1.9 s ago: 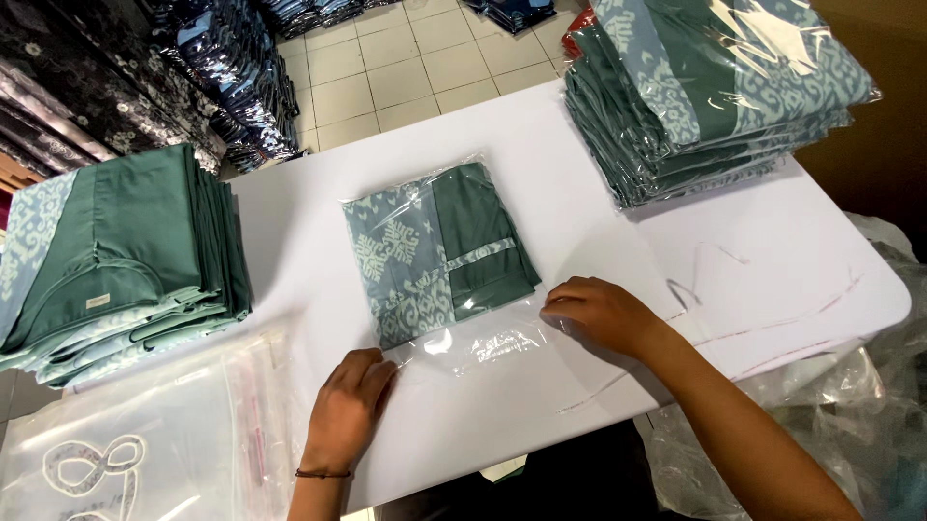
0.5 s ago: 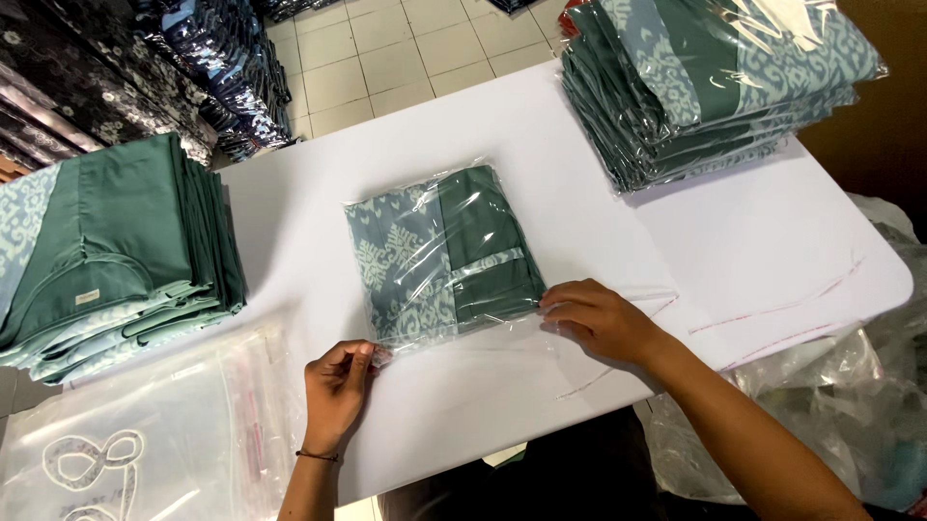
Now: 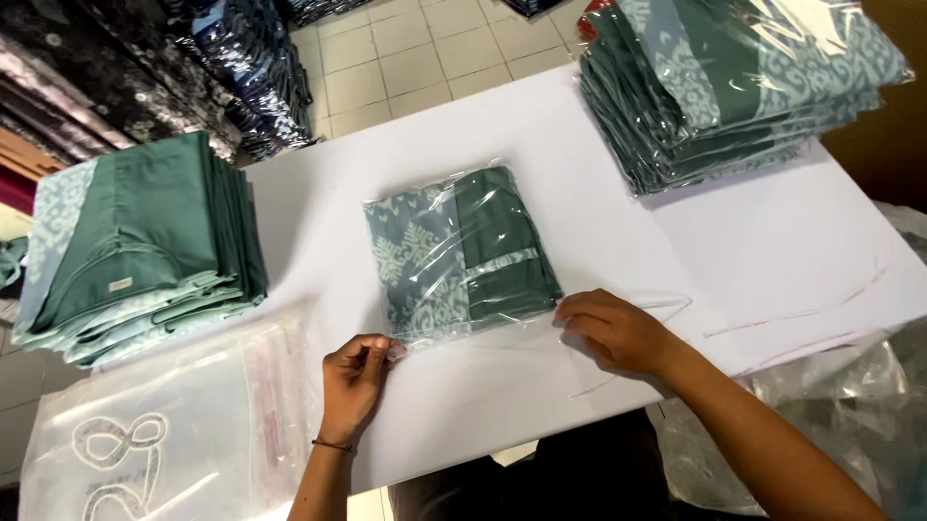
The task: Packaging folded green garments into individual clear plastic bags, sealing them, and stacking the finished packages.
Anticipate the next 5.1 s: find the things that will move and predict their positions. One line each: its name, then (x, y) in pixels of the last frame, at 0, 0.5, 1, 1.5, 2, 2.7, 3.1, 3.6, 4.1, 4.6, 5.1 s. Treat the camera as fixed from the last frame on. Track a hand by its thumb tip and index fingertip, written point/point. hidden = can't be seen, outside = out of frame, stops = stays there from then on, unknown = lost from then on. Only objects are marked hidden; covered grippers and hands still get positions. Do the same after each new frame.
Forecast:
green garment in clear bag: (461, 253) (449, 258) (441, 266) (449, 264) (454, 253) (461, 257) (458, 255) (459, 249) (459, 251) (454, 251) (450, 226)
left hand: (384, 340)/(394, 347) (381, 341)/(393, 349) (376, 340)/(388, 347) (381, 334)/(392, 344) (384, 311)/(389, 321) (393, 323)/(389, 334) (446, 242)/(440, 209) (443, 240)/(440, 217) (443, 240)/(440, 219) (356, 239)/(352, 227) (368, 233)/(365, 211)
right hand: (566, 334)/(567, 330) (555, 336)/(556, 335) (549, 332)/(547, 335) (561, 282)/(560, 287) (560, 263)/(559, 273) (553, 284)/(559, 287) (455, 240)/(454, 196) (450, 242)/(449, 200) (452, 244)/(450, 204) (467, 333)/(450, 313) (545, 207)/(531, 195)

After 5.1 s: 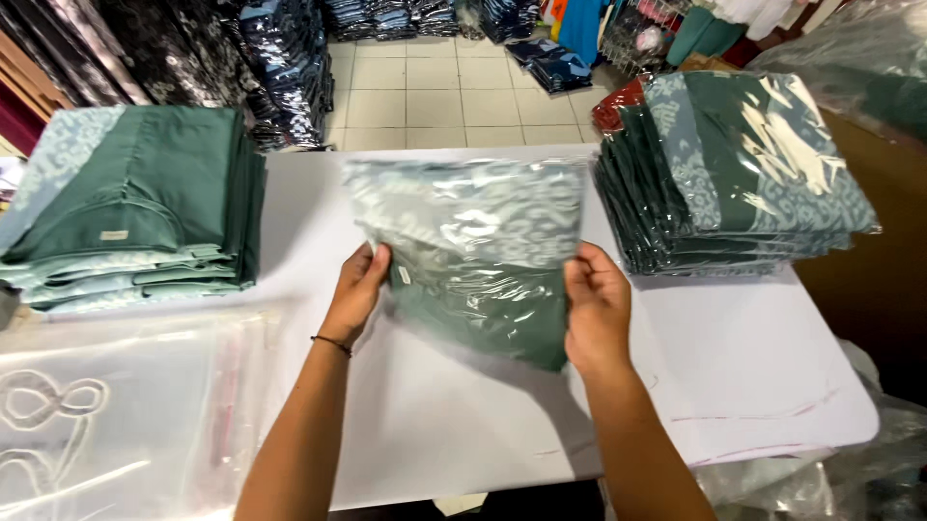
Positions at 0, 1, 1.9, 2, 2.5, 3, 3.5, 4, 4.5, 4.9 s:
green garment in clear bag: (471, 258) (462, 328) (760, 140) (768, 148) (774, 146) hidden hidden hidden hidden hidden
folded green patterned garment: (127, 181) (127, 181) (127, 181) (127, 181) (127, 181) (127, 181) (127, 181) (24, 187) (41, 177) (57, 183)
left hand: (389, 244)/(389, 223) (429, 355)/(402, 356) (713, 159)/(678, 120) (711, 172)/(677, 128) (734, 198)/(719, 160) (483, 297)/(474, 262) (236, 259)/(203, 200) (194, 237)/(190, 236) (206, 264)/(213, 224) (197, 228)/(197, 200)
right hand: (567, 262)/(556, 248) (510, 298)/(544, 299) (847, 151)/(874, 137) (842, 158)/(880, 130) (742, 139)/(766, 103) (681, 204)/(697, 164) (333, 380)/(332, 359) (330, 366)/(324, 353) (328, 371)/(321, 355) (322, 371)/(319, 353)

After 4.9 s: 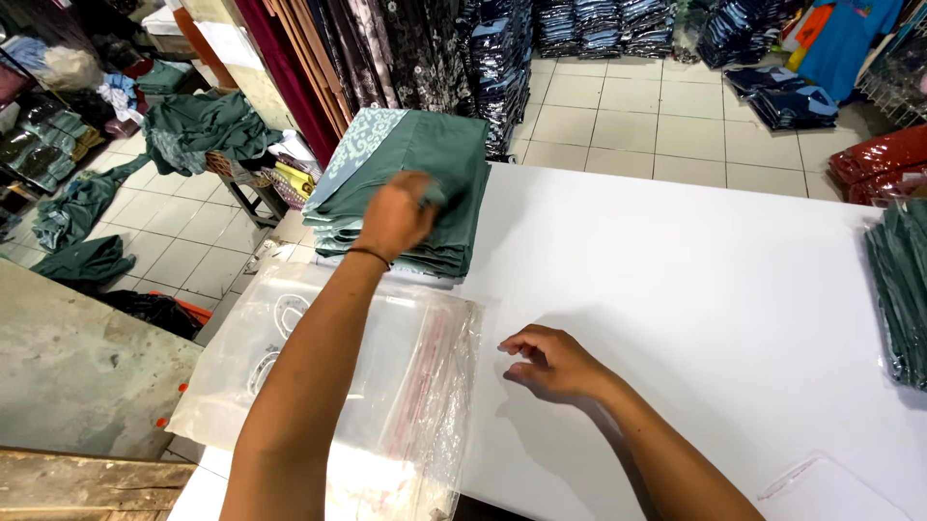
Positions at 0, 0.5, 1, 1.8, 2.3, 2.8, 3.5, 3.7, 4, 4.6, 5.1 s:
folded green patterned garment: (403, 171) (521, 229) (639, 348) (648, 371) (642, 365) (636, 357) (651, 352) (629, 356) (605, 359) stops
left hand: (436, 215)/(443, 192) (484, 276)/(488, 248) (542, 254)/(547, 243) (624, 365)/(561, 341) (621, 370)/(552, 351) (612, 340)/(607, 336) (487, 421)/(451, 378) (463, 408)/(452, 401) (422, 409)/(412, 408) (445, 411)/(443, 412) (411, 374)/(388, 372)
right hand: (509, 369)/(506, 351) (553, 247)/(482, 257) (676, 361)/(648, 336) (694, 405)/(702, 356) (680, 381)/(689, 354) (669, 326)/(687, 334) (638, 366)/(665, 329) (617, 367)/(639, 325) (599, 372)/(611, 330) (605, 371)/(613, 339) (603, 370)/(615, 337)

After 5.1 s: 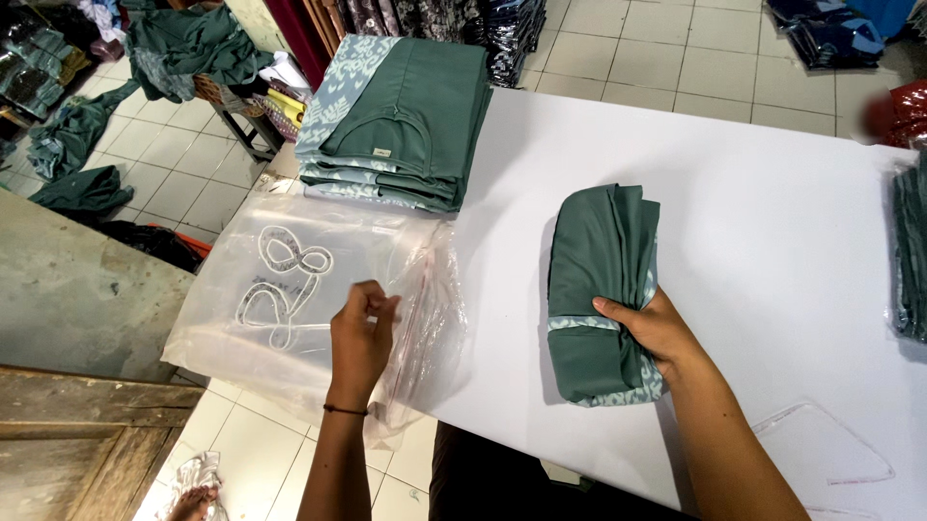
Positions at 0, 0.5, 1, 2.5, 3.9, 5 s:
folded green patterned garment: (604, 294) (603, 294) (600, 293) (668, 318) (753, 370) (704, 375)
clear plastic bag: hidden hidden (366, 319) hidden (578, 230) (574, 228)
left hand: (400, 301)/(376, 298) (417, 325)/(412, 327) (403, 301)/(402, 304) unknown
right hand: (598, 304)/(613, 272) (595, 305)/(611, 275) (592, 303)/(608, 269) (659, 321)/(679, 291) (761, 395)/(783, 336) (715, 374)/(675, 354)

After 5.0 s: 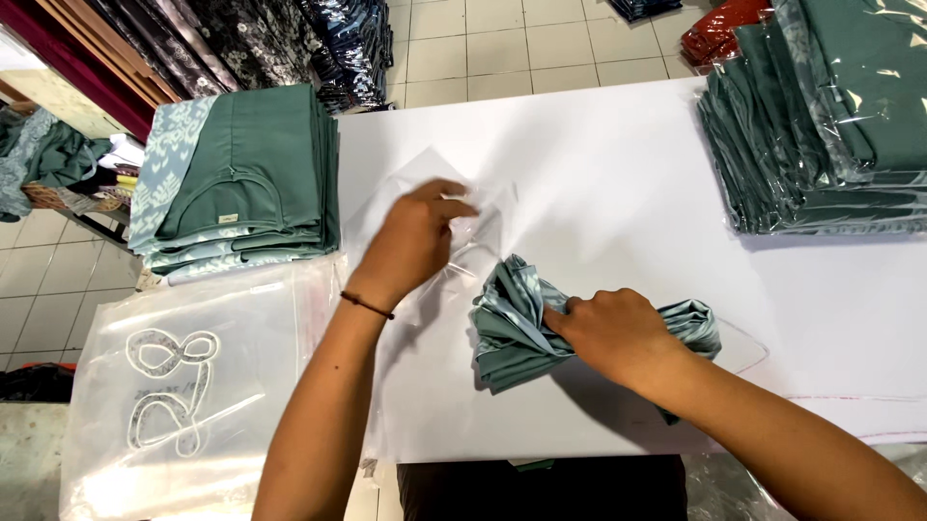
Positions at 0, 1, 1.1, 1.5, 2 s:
folded green patterned garment: (587, 330) (589, 330) (589, 327) (582, 292) (561, 243)
clear plastic bag: (427, 239) (461, 242) (465, 238) (498, 202) (548, 140)
left hand: (447, 236)/(479, 210) (466, 280)/(514, 237) (464, 281)/(524, 237) (489, 295)/(556, 234) (527, 332)/(531, 312)
right hand: (594, 327)/(560, 320) (607, 320)/(561, 312) (603, 315)/(558, 308) (576, 296)/(571, 249) (573, 271)/(581, 221)

